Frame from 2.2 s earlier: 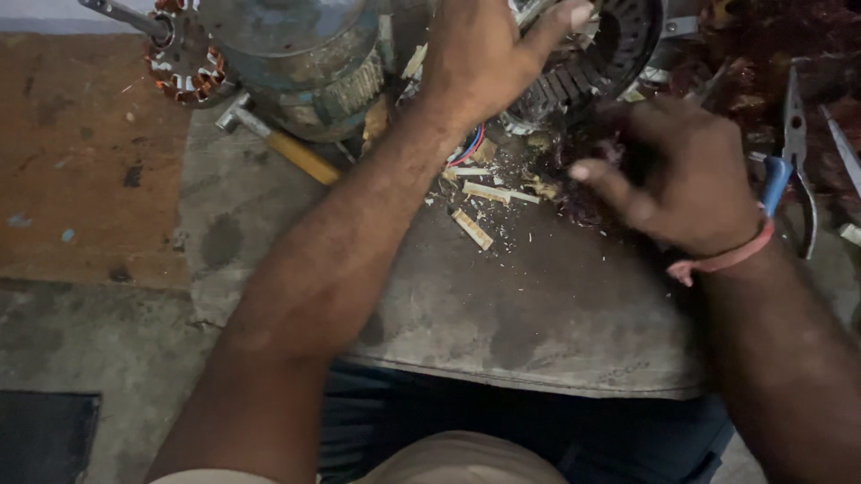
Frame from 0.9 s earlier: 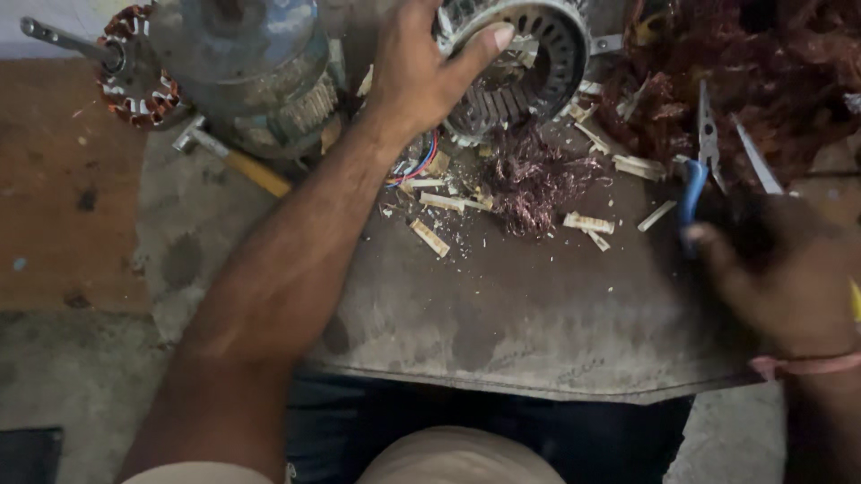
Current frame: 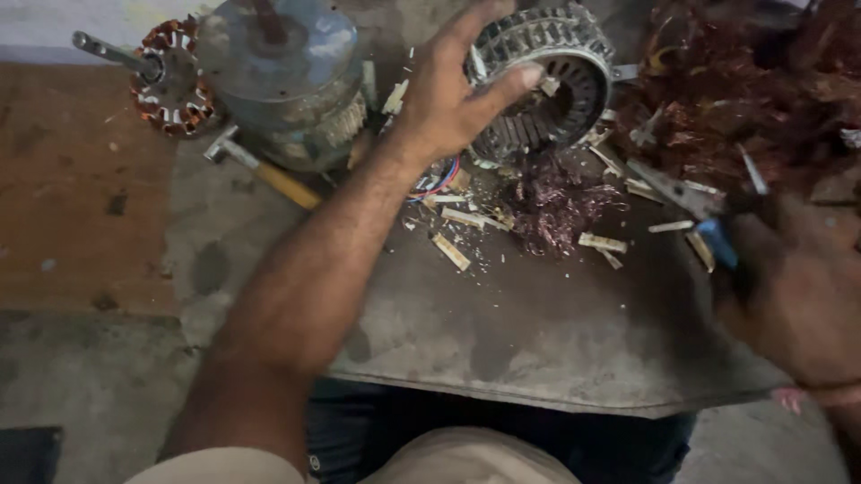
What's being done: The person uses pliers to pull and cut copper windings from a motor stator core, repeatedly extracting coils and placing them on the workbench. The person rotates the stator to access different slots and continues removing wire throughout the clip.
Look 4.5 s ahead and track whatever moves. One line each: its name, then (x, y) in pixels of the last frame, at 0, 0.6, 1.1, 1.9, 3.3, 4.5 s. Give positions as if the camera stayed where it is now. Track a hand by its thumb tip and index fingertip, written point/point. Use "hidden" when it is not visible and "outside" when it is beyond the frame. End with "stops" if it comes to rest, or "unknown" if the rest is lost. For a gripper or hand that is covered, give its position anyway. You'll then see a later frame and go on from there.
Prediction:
round metal motor stator housing: (541, 81) (533, 83) (534, 86) (538, 85) (549, 90) (520, 74)
blue-handled long-nose pliers: (700, 210) (583, 133) (589, 140) (592, 145) (592, 170) (580, 151)
tangled clump of copper wire: (554, 202) (554, 202) (554, 202) (554, 202) (554, 202) (533, 180)
left hand: (531, 76)/(507, 11) (536, 82)/(505, 10) (537, 84)/(509, 12) (538, 84)/(510, 6) (554, 85)/(526, 3) (490, 15)/(474, 8)
right hand: (727, 270)/(731, 236) (601, 146)/(602, 103) (623, 147)/(621, 110) (619, 143)/(622, 112) (632, 211)/(634, 153) (615, 190)/(618, 143)

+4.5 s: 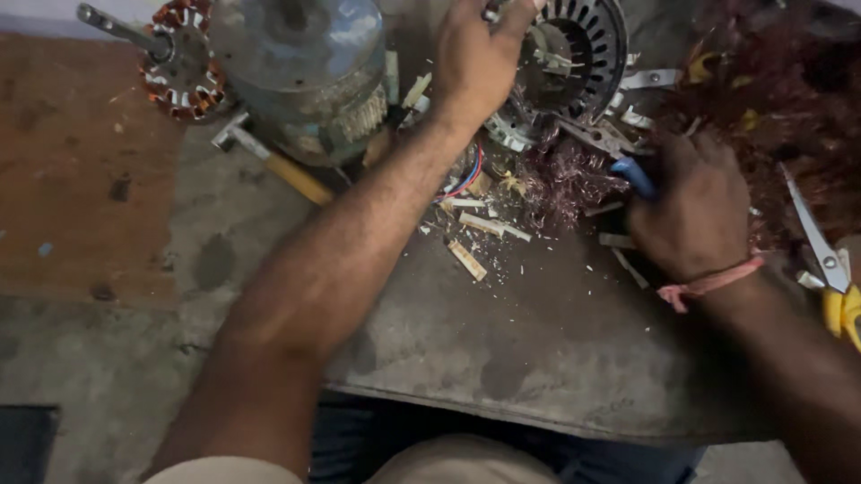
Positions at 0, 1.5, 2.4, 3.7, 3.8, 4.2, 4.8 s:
round metal motor stator housing: (558, 65) (577, 65) (583, 59) (588, 63) stops
blue-handled long-nose pliers: (616, 149) (624, 159) (642, 132) (612, 150) (623, 140) (616, 157) (611, 151)
tangled clump of copper wire: (565, 177) (578, 187) (583, 184) (566, 189) (566, 182) (563, 193) (564, 191)
left hand: outside (560, 44)/outside (570, 54)/outside (574, 70)/outside (570, 66)/outside (579, 71)/outside (584, 73)/outside
right hand: (652, 192)/(659, 142) (639, 212)/(653, 168) (644, 154)/(654, 146) (623, 191)/(639, 146) (648, 183)/(660, 118) (645, 189)/(657, 140) (646, 199)/(656, 188)

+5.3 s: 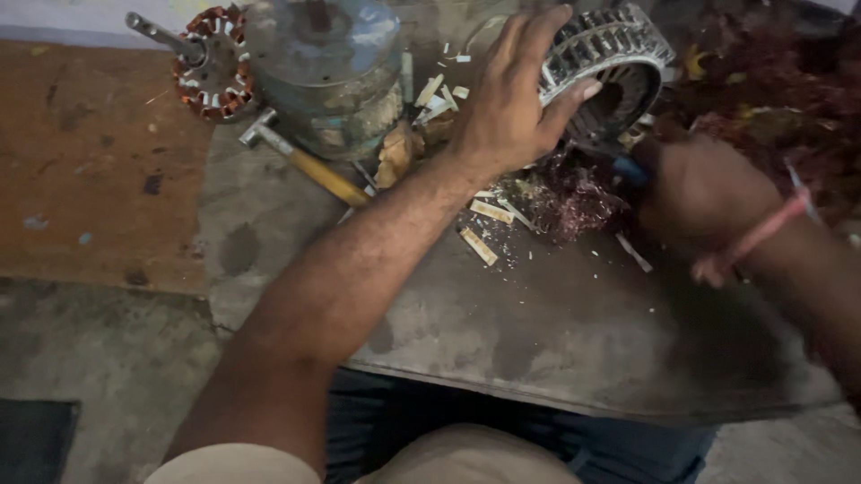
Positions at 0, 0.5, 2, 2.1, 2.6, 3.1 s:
round metal motor stator housing: (603, 74) (573, 73) (565, 79) stops
blue-handled long-nose pliers: (618, 163) (688, 186) (677, 193) stops
tangled clump of copper wire: (576, 196) (590, 172) (669, 126) stops
left hand: (588, 83)/(561, 2) (559, 49)/outside (549, 42)/outside (554, 46)/outside (555, 51)/outside (551, 41)/(524, 14)
right hand: (651, 207)/(657, 180) (681, 209)/(719, 184) (641, 142)/(667, 100) (589, 161)/(626, 116) (576, 166)/(584, 130) (573, 204)/(569, 182)

